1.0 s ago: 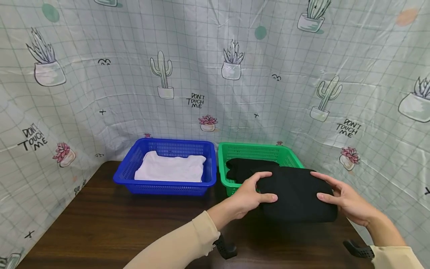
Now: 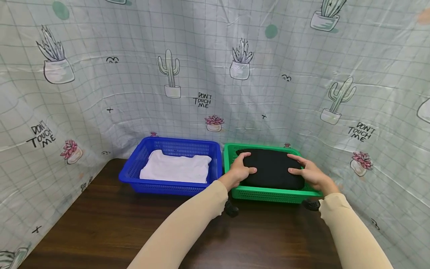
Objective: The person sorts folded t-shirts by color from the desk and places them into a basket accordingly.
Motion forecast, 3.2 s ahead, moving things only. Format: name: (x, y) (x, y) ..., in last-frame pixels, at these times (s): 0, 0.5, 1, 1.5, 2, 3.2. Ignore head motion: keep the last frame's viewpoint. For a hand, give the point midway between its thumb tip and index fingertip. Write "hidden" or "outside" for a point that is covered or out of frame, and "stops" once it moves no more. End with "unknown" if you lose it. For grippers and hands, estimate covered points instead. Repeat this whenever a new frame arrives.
left hand: (255, 159) (254, 162) (251, 165) (251, 168) stops
right hand: (288, 161) (285, 164) (283, 166) (282, 169) (281, 170) (280, 172)

